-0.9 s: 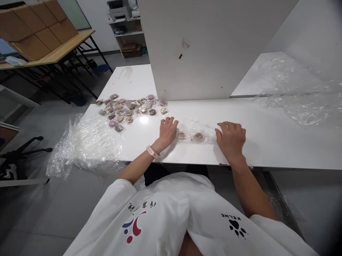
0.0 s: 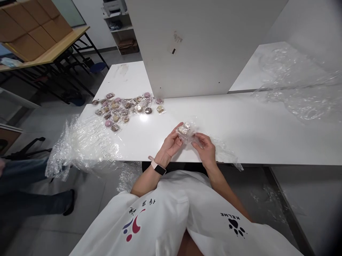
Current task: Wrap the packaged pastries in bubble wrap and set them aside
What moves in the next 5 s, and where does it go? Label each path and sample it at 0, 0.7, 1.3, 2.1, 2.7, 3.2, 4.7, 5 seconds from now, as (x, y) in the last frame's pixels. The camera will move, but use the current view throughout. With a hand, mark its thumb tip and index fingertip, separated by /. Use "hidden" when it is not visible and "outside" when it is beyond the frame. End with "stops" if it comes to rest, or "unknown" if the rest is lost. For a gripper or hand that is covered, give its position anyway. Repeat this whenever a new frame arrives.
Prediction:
clear bubble wrap sheet: (190, 134) (187, 157) (263, 83) hidden hidden hidden hidden hidden
clear bubble wrap sheet: hidden hidden (322, 96) (277, 111) (184, 127) (190, 128) (189, 127) (197, 127)
packaged dark purple pastry: (148, 110) (148, 110) (148, 110) (148, 110) (148, 110) (148, 110) (158, 102) (185, 135)
left hand: (180, 131)/(182, 123) (188, 153)/(188, 150) (165, 148)/(166, 140) (167, 148)/(167, 140) (160, 145)/(157, 139) (168, 142)/(163, 133) (158, 110)/(159, 97) (184, 139)/(190, 128)
right hand: (192, 142)/(194, 136) (186, 168)/(181, 155) (263, 86)/(270, 81) (230, 117)/(227, 117) (213, 140)/(212, 136) (218, 141)/(219, 133) (204, 135)/(200, 130) (193, 155)/(193, 146)

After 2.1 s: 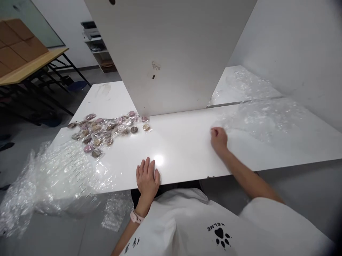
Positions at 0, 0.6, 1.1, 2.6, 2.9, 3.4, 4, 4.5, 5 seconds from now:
clear bubble wrap sheet: (248, 124) (172, 147) (177, 147) (177, 145) (184, 145) (179, 148) (178, 141) (177, 145) (175, 150)
packaged dark purple pastry: (134, 129) (134, 129) (134, 129) (142, 125) (173, 156) (165, 159) (165, 159) (167, 156) (171, 162)
packaged pale grey pastry: hidden (120, 168) (120, 168) (120, 168) (120, 168) (120, 168) (120, 168) (161, 157) (162, 156)
left hand: (157, 170)/(156, 161) (149, 169)/(146, 162) (157, 166)/(151, 155) (144, 131)/(144, 118) (174, 158)/(178, 146) (151, 191)/(153, 174) (144, 144)/(146, 142) (161, 166)/(164, 151) (161, 151)/(157, 154)
right hand: (213, 131)/(210, 131) (201, 156)/(199, 151) (206, 156)/(206, 148) (192, 152)/(187, 147) (185, 176)/(183, 166) (203, 171)/(199, 170) (196, 139)/(197, 137) (180, 159)/(177, 150) (187, 151)/(185, 152)

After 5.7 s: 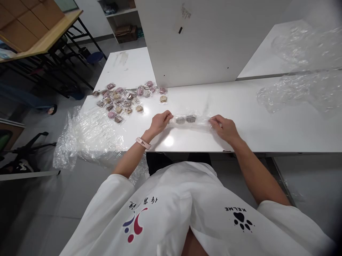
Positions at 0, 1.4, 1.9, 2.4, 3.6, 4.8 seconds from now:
clear bubble wrap sheet: (192, 120) (201, 126) (204, 138) (233, 117) (249, 69) (249, 69)
clear bubble wrap sheet: hidden (303, 87) (303, 87) (303, 87) hidden (194, 121)
packaged dark purple pastry: (191, 119) (205, 128) hidden hidden hidden hidden
left hand: (172, 116)/(172, 120) (198, 123)/(196, 120) (198, 131)/(201, 130) (190, 137)/(194, 128) (179, 130)/(179, 127) (161, 110)/(161, 109)
right hand: (210, 120)/(209, 124) (209, 125)/(202, 123) (209, 133)/(206, 128) (239, 110)/(241, 112) unknown

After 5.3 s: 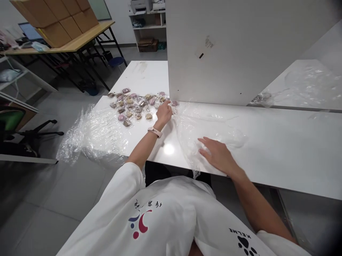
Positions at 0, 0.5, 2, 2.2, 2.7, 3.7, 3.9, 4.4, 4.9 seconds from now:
clear bubble wrap sheet: (208, 135) (215, 140) (222, 139) (217, 139) (199, 144) (202, 145) (202, 147) (184, 140) (184, 138)
packaged golden pastry: (173, 110) (173, 110) (173, 110) (199, 135) (186, 144) (183, 143) (185, 143) hidden hidden
packaged pink pastry: (175, 103) (175, 103) (175, 103) (208, 139) (203, 145) (202, 145) (201, 146) hidden hidden
left hand: (166, 108)/(171, 103) (174, 118)/(179, 103) (186, 131)/(182, 131) (185, 128)/(181, 130) (166, 146)/(163, 137) (200, 166)/(204, 151) (200, 166)/(204, 151) (161, 154)/(163, 149) (178, 150)/(182, 137)
right hand: (203, 148)/(201, 140) (245, 152)/(244, 147) (226, 168)/(230, 164) (252, 164)/(251, 165) (264, 188)/(259, 182) (248, 141)/(247, 146) (239, 157)/(247, 150) (175, 154)/(171, 145) (198, 151)/(185, 146)

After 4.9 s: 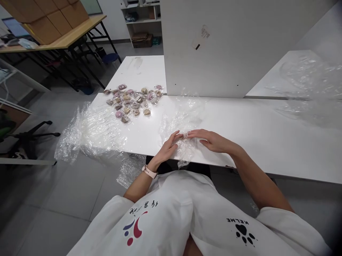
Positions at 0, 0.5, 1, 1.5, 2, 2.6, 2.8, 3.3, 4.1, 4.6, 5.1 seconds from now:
clear bubble wrap sheet: (183, 132) (183, 128) (186, 132) (185, 131) (184, 125) (190, 121) (194, 122) (213, 139) (256, 87) stops
clear bubble wrap sheet: hidden hidden hidden hidden hidden (313, 111) (313, 111) (313, 111) (313, 111) (282, 120) (194, 139)
left hand: (178, 144)/(181, 130) (184, 154)/(186, 141) (170, 135)/(172, 129) (170, 133)/(174, 131) (175, 130)/(178, 118) (188, 125)/(179, 114) (194, 129)/(188, 113) (204, 147)/(203, 132) (176, 143)/(176, 135) (180, 141)/(179, 137) (176, 133)/(174, 133)
right hand: (197, 142)/(185, 139) (187, 138)/(181, 135) (182, 135)/(184, 131) (189, 137)/(186, 134) (190, 123)/(191, 122) (204, 125)/(204, 123) (203, 118)/(203, 116) (213, 137)/(214, 135) (260, 91)/(273, 89) (253, 128)/(250, 129) (225, 143)/(222, 137)

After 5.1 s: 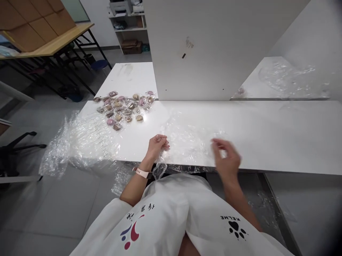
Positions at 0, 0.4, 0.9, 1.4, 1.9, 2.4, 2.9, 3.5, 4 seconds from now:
clear bubble wrap sheet: (187, 142) (187, 143) (193, 141) (190, 139) (193, 142) (193, 140) (192, 138) (197, 137) (199, 137)
packaged yellow pastry: (139, 118) (139, 118) (139, 118) (139, 119) (149, 122) (150, 115) (155, 111) (191, 143) (191, 143)
packaged tan pastry: hidden hidden hidden hidden hidden (138, 110) (158, 125) (194, 150) (194, 150)
left hand: (169, 138)/(167, 138) (155, 130)/(160, 129) (156, 135)/(153, 125) (142, 119)/(135, 112) (147, 123)/(148, 122) (139, 116)/(141, 111) (154, 114)/(158, 110) (176, 174)/(182, 151) (158, 144)/(160, 147)
right hand: (216, 145)/(212, 139) (222, 129)/(222, 133) (230, 137)/(236, 132) (196, 134)/(194, 125) (196, 131)/(196, 122) (197, 127)/(195, 119) (197, 125)/(195, 117) (202, 148)/(200, 132) (202, 158)/(200, 161)

